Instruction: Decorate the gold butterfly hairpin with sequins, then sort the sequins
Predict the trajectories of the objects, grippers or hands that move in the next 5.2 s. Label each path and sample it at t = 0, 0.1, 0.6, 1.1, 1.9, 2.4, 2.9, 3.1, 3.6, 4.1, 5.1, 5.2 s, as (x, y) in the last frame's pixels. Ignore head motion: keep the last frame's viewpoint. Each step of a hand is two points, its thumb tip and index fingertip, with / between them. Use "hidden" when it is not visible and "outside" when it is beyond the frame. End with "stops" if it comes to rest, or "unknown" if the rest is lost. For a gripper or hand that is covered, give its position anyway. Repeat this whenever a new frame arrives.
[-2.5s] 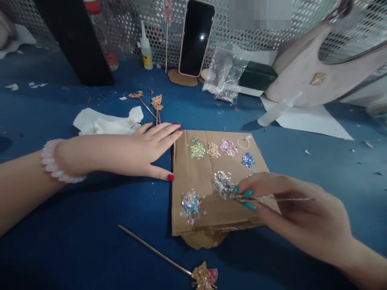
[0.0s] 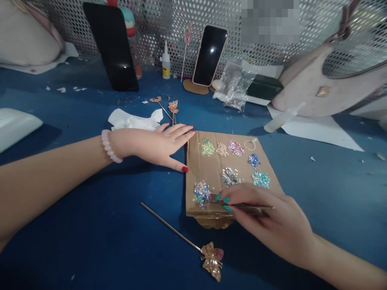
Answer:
metal tweezers: (242, 205) (242, 205) (248, 208) (329, 186) (310, 199) (246, 205) (241, 202) (239, 201) (240, 197) (242, 196) (300, 176) (289, 184)
right hand: (233, 201)/(228, 205) (234, 201)/(229, 206) (239, 201)/(234, 207) (305, 188)/(314, 184) (297, 204)/(291, 194) (249, 209)/(236, 207) (243, 210)/(231, 205) (241, 209)/(230, 203) (240, 206)/(230, 201) (243, 204)/(234, 197) (296, 182)/(292, 173) (285, 192)/(281, 180)

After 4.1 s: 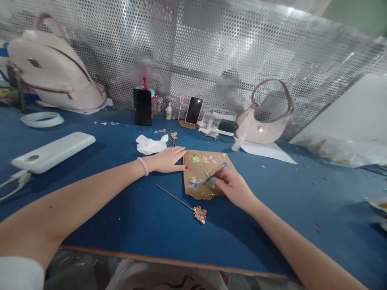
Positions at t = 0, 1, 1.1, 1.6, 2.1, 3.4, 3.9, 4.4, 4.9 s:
metal tweezers: (213, 175) (240, 164) (233, 166) (211, 177) (211, 177) (213, 177) (213, 177) (235, 169) (242, 167)
right hand: (214, 179)/(210, 177) (237, 166)/(238, 164) (231, 168)/(232, 166) (211, 182)/(209, 178) (210, 182)/(209, 178) (212, 182)/(210, 179) (212, 182)/(210, 179) (231, 171)/(232, 168) (238, 170)/(240, 167)

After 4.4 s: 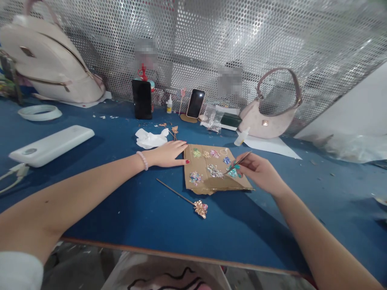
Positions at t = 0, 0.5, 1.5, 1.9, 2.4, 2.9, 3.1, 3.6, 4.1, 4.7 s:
metal tweezers: (237, 164) (244, 162) (215, 171) (217, 169) (238, 154) (232, 156) (214, 169) (213, 171) (225, 162) (241, 155)
right hand: (233, 166)/(234, 163) (241, 165)/(242, 162) (214, 175)/(212, 172) (216, 172)/(216, 169) (235, 157)/(238, 154) (229, 161)/(230, 157) (214, 173)/(213, 170) (211, 176)/(210, 174) (222, 167)/(223, 163) (236, 158)/(239, 156)

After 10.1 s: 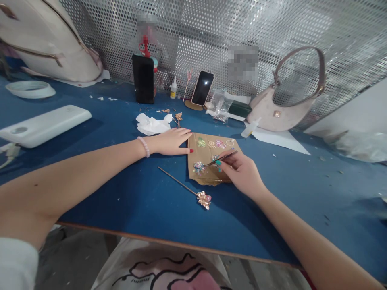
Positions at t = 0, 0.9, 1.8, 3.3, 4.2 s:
metal tweezers: (220, 159) (251, 147) (251, 149) (217, 161) (220, 162)
right hand: (220, 163)/(218, 159) (247, 150)/(250, 147) (251, 154)/(248, 150) (215, 166)/(211, 166) (219, 166)/(214, 164)

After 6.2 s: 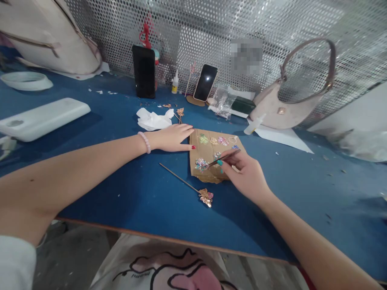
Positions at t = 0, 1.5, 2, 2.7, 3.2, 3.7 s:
metal tweezers: (223, 158) (225, 158) (225, 157) (224, 157) (225, 157) (239, 150)
right hand: (222, 163)/(219, 159) (223, 162)/(221, 157) (223, 163)/(220, 158) (222, 163)/(219, 158) (223, 163)/(220, 159) (233, 153)/(235, 150)

